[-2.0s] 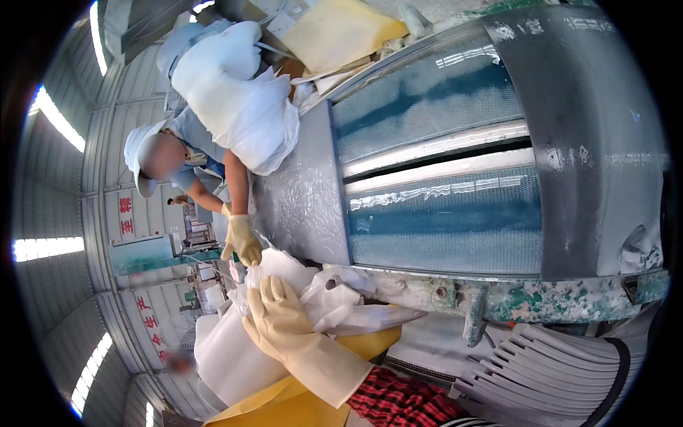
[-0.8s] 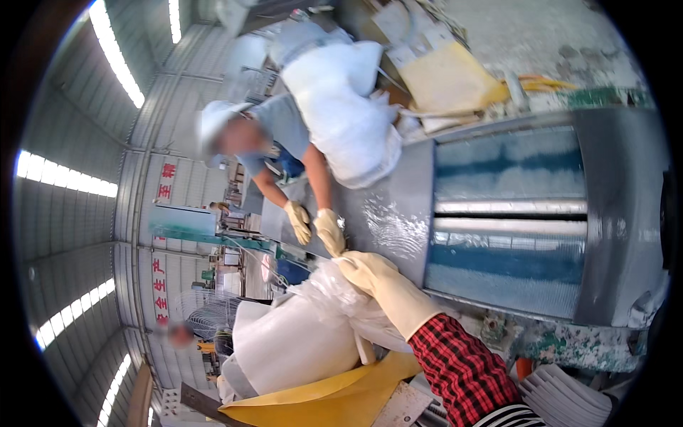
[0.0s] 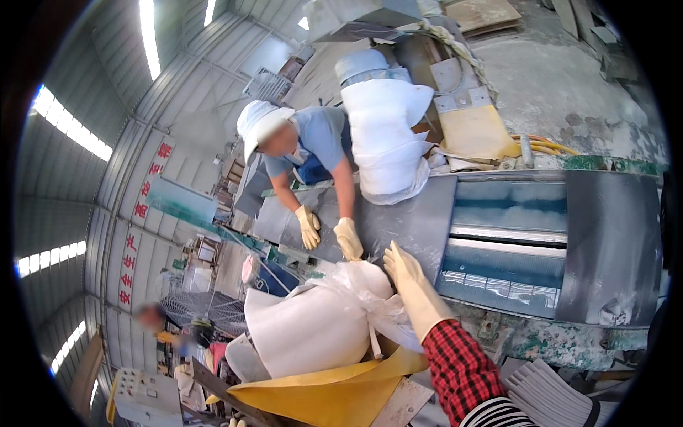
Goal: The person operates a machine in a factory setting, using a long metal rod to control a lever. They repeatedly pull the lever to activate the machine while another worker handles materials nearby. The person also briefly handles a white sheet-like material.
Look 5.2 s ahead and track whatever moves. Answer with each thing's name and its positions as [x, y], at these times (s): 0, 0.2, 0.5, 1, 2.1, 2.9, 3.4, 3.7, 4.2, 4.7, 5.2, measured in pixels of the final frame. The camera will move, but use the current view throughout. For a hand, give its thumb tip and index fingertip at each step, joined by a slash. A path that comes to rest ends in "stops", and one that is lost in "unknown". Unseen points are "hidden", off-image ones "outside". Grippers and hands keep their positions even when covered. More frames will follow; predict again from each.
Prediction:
left hand: outside/[241, 420] outside/[243, 424] outside/[245, 422] outside/[245, 424] outside/[246, 423] [265, 425]/[248, 419] [270, 426]/[254, 419] [276, 426]/[262, 419] outside/[268, 426] outside/[261, 425] outside/[261, 426]
right hand: [388, 243]/[382, 244] [390, 239]/[383, 245] [391, 237]/[383, 245] [384, 238]/[381, 251] [387, 241]/[382, 248] [414, 157]/[427, 144] [425, 268]/[433, 257] [396, 243]/[406, 242] [380, 254]/[389, 259] [364, 252]/[378, 257] [365, 256]/[377, 262]

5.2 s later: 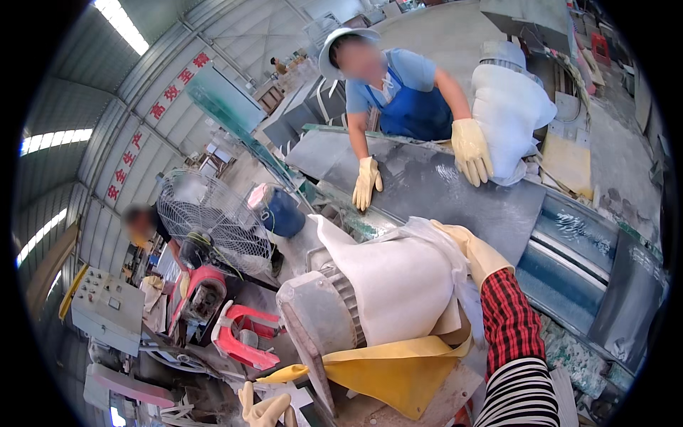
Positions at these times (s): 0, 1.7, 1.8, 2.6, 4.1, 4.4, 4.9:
left hand: [285, 404]/[288, 399] [286, 402]/[289, 398] [284, 403]/[288, 399] [281, 404]/[283, 396] [277, 403]/[280, 393] [275, 411]/[277, 399] [274, 414]/[275, 401]
right hand: [436, 227]/[440, 237] [440, 220]/[441, 225] [442, 224]/[443, 228] [430, 221]/[432, 224] [484, 193]/[469, 195] [500, 163]/[488, 164] [505, 153]/[493, 154]

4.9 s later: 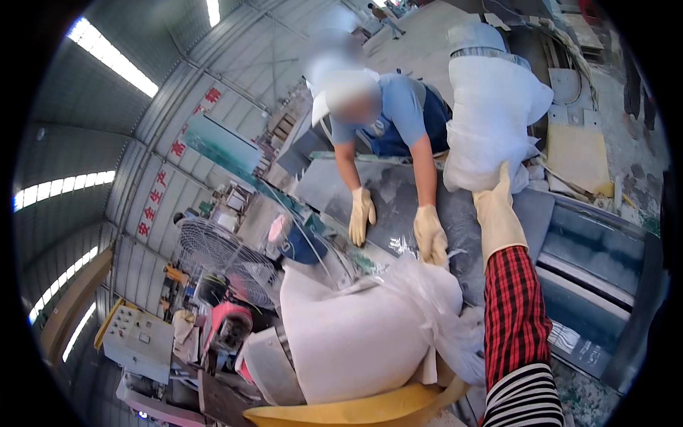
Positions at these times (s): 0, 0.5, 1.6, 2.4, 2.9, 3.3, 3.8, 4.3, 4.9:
long metal crank lever: hidden hidden outside [347, 413] [348, 395] [327, 392] [324, 393] [298, 376] [281, 371]
left hand: outside outside outside/[254, 422] outside outside outside outside [272, 403]/[287, 398] [252, 348]/[261, 348]
right hand: [502, 158]/[491, 159] [508, 166]/[501, 168] [529, 290]/[532, 256] outside [343, 411]/[367, 410] [319, 400]/[336, 399] [303, 391]/[306, 392] [278, 358]/[280, 354] [258, 406]/[270, 397]

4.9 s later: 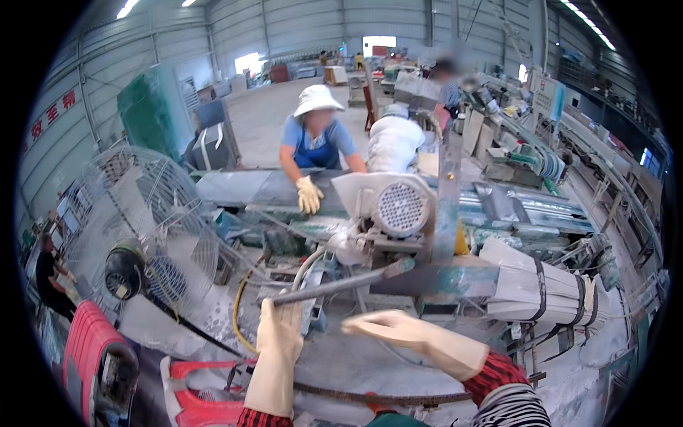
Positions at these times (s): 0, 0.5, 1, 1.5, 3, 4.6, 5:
long metal crank lever: [341, 285] [331, 275] [340, 272] [335, 278] [453, 282] [350, 306] [351, 302]
left hand: [270, 299]/[282, 294] [265, 283]/[277, 279] [268, 272]/[278, 272] [271, 265]/[277, 266] [513, 276]/[512, 273] [303, 353]/[319, 342] [279, 337]/[296, 323]
right hand: [362, 324]/[352, 320] [459, 163]/[436, 165] [497, 247]/[476, 245] [367, 136]/[350, 138] [572, 197]/[566, 179] [545, 309]/[537, 302] [499, 296]/[499, 289]

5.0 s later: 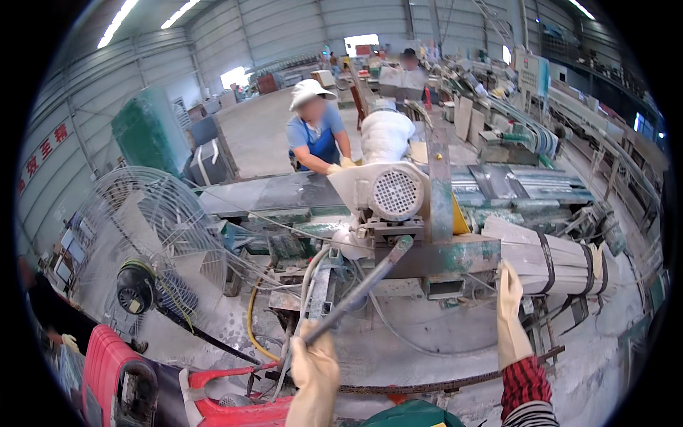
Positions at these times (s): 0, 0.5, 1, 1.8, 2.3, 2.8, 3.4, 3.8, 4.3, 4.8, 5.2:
long metal crank lever: [357, 294] [357, 193] [413, 308] [359, 297] [342, 221] [406, 302] [401, 302] [349, 293] [375, 301] [399, 307] [357, 296]
left hand: [290, 336]/[305, 320] [361, 109]/[363, 118] [461, 359]/[458, 360] [327, 336]/[338, 322] [324, 154]/[324, 160] [449, 350]/[451, 346] [375, 400]/[381, 390] [282, 318]/[303, 309] [471, 154]/[471, 156] [411, 389]/[411, 382] [342, 370]/[348, 360]
right hand: [505, 272]/[504, 265] [480, 246]/[487, 231] [514, 316]/[501, 314] [391, 305]/[391, 305] [486, 235]/[488, 227] [529, 275]/[514, 276] [375, 330]/[365, 335] [358, 318]/[355, 312] [502, 247]/[506, 234] [421, 337]/[411, 324] [329, 308]/[324, 302]

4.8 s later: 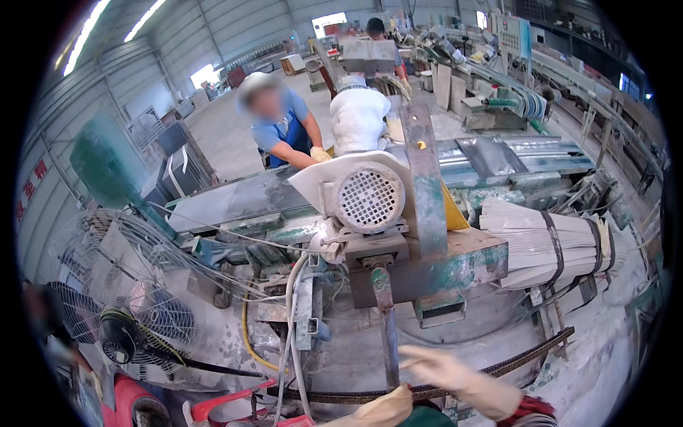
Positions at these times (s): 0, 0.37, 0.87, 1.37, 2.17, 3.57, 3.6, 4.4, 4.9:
long metal crank lever: [388, 326] [335, 328] [281, 277] [423, 301] [325, 334] [411, 331] [415, 326] [320, 330] [271, 284]
left hand: [409, 416]/[409, 407] [329, 410]/[335, 396] [212, 209]/[220, 219] [515, 298]/[512, 288] [288, 394]/[302, 380] [444, 397]/[447, 390] [437, 401]/[441, 393] [242, 357]/[251, 340] [203, 210]/[217, 210]
right hand: [414, 367]/[403, 349] [304, 347]/[297, 338] [503, 247]/[508, 231] [523, 259]/[515, 248] [288, 355]/[285, 348] [482, 335]/[467, 333] [450, 355]/[437, 350] [357, 356]/[350, 341] [504, 240]/[491, 237]

